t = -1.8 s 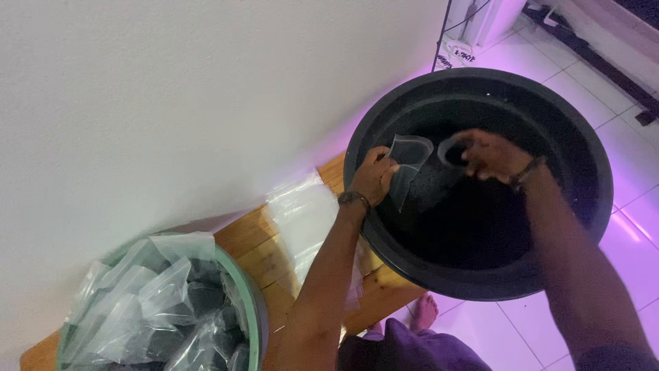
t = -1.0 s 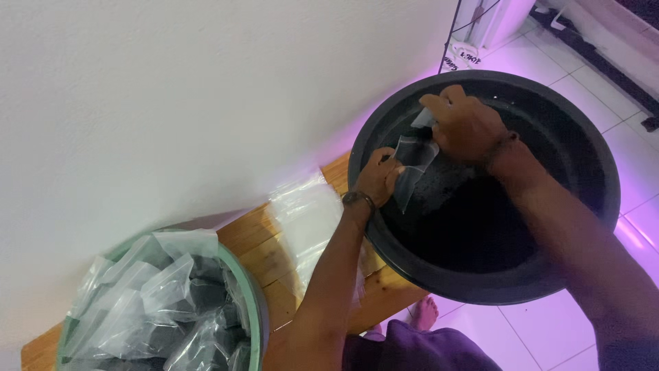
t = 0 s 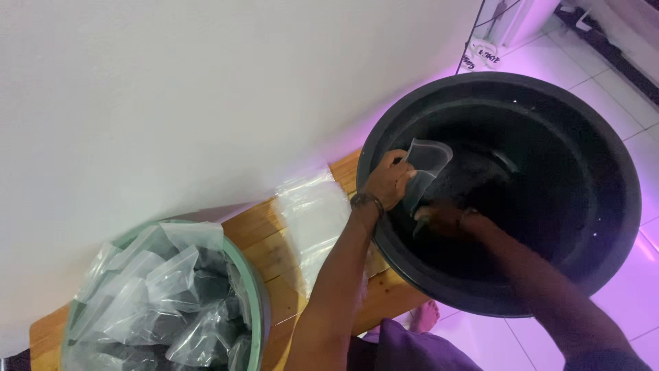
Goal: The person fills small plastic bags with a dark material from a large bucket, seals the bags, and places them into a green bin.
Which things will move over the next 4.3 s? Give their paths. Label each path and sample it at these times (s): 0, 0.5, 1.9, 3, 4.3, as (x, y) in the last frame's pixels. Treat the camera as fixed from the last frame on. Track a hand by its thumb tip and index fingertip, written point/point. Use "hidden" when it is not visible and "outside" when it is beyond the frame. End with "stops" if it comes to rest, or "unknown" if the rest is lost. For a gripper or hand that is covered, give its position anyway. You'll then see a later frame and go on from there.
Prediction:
small translucent plastic cup: (422, 223) (469, 152) (428, 220) (450, 126) (457, 181)
right hand: (422, 211)/(419, 199) (478, 155)/(471, 133) (432, 218)/(420, 209) (451, 141)/(451, 107) (466, 184)/(453, 166)

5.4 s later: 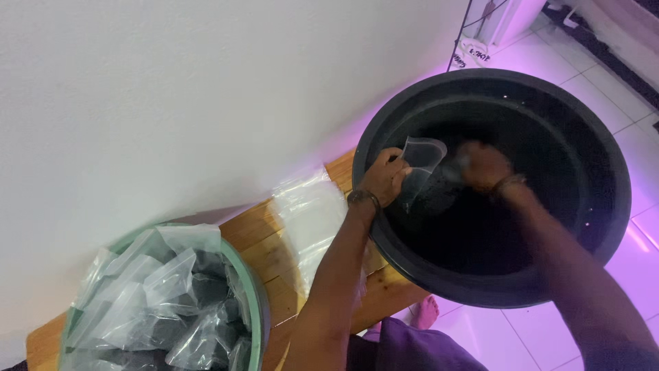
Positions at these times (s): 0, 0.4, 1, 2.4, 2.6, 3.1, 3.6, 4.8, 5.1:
small translucent plastic cup: (457, 165) (435, 211) (474, 149) (451, 183) (446, 196) (437, 199) (447, 131) (420, 215) (422, 214)
right hand: (460, 169)/(460, 155) (434, 215)/(428, 199) (483, 155)/(472, 135) (459, 186)/(460, 172) (442, 190)/(440, 181) (450, 192)/(437, 177) (445, 135)/(451, 106) (428, 217)/(418, 205) (432, 218)/(420, 203)

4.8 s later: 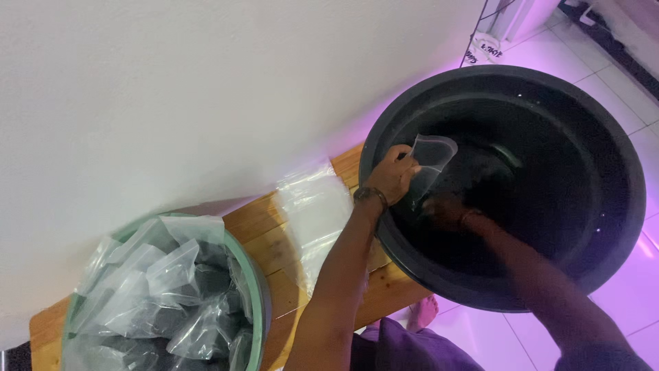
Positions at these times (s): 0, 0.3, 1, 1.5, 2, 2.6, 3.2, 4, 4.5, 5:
small translucent plastic cup: (425, 213) (428, 213) (451, 125) (468, 117) (439, 211) (469, 159) (453, 122) (453, 192) (440, 200) (462, 137)
left hand: (417, 164)/(414, 155) (419, 167)/(416, 163) (419, 168)/(419, 156) (418, 167)/(414, 154) (417, 169)/(413, 167) (413, 171)/(414, 172) (414, 164)/(415, 161) (413, 167)/(413, 159) (416, 170)/(413, 164) (417, 170)/(413, 154)
right hand: (433, 215)/(423, 204) (438, 217)/(427, 201) (455, 140)/(456, 106) (468, 120)/(471, 95) (442, 219)/(440, 208) (476, 163)/(461, 150) (449, 134)/(459, 103) (455, 193)/(464, 177) (451, 201)/(440, 187) (458, 134)/(466, 117)

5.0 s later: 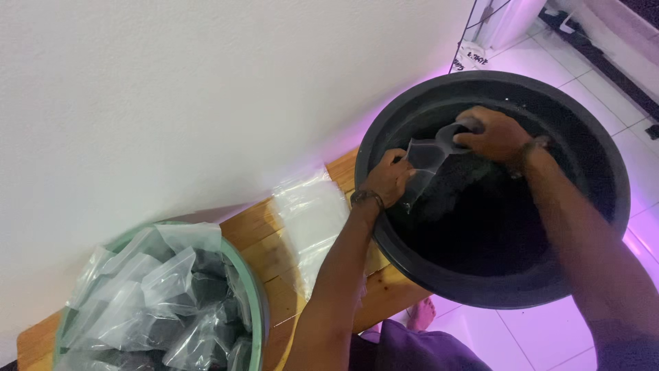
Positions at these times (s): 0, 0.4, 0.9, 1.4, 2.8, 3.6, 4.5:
small translucent plastic cup: (455, 137) (443, 125) (469, 123) (429, 223) (447, 114) (428, 213) (432, 235)
right hand: (451, 134)/(458, 118) (442, 134)/(450, 107) (478, 129)/(480, 105) (418, 223)/(413, 217) (456, 123)/(457, 98) (427, 189)/(435, 191) (433, 247)/(425, 235)

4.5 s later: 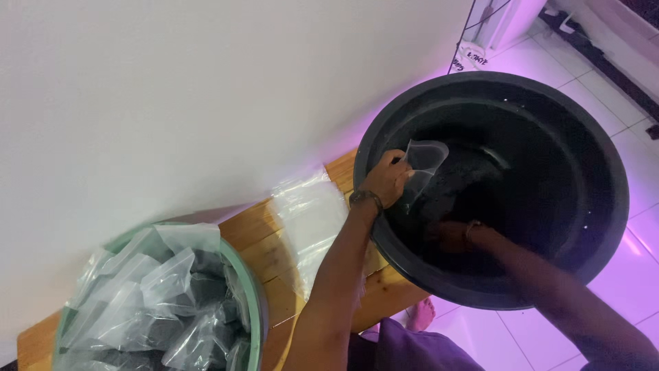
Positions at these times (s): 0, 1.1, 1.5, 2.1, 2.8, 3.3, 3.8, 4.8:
small translucent plastic cup: (431, 235) (446, 118) (449, 196) (450, 194) (447, 127) (466, 120) (432, 221) (451, 129)
right hand: (433, 248)/(424, 235) (454, 128)/(454, 103) (460, 197)/(456, 178) (460, 196)/(446, 180) (453, 132)/(455, 108) (474, 128)/(477, 103) (431, 231)/(425, 220) (444, 139)/(455, 111)

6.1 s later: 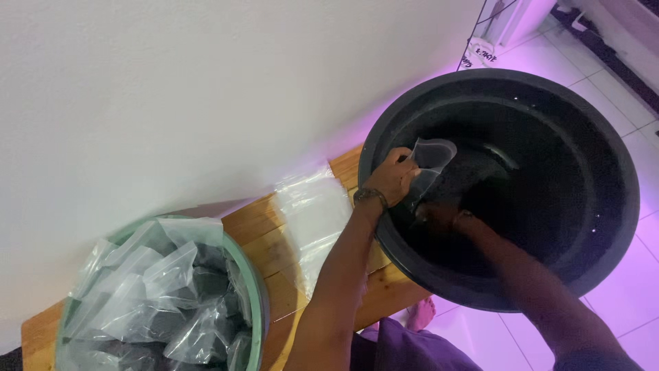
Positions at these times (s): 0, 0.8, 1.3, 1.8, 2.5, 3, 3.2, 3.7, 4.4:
clear zip-top plastic bag: (428, 169) (428, 170) (428, 170) (429, 172) (424, 186) (448, 199) (450, 197) (451, 192) (445, 190)
small translucent plastic cup: (421, 215) (463, 130) (461, 108) (458, 204) hidden hidden hidden hidden hidden
left hand: (417, 169)/(415, 161) (417, 172)/(420, 163) (416, 172)/(416, 176) (419, 171)/(416, 169) (402, 156)/(401, 163) (423, 185)/(428, 184) (430, 194)/(424, 188) (427, 172)/(418, 178) (442, 191)/(433, 187)
right hand: (419, 212)/(415, 213) (469, 139)/(469, 115) (477, 116)/(470, 83) (450, 184)/(465, 153) (447, 193)/(449, 196) (472, 200)/(475, 197) (471, 204)/(482, 176) (473, 180)/(478, 179) (455, 195)/(458, 189)

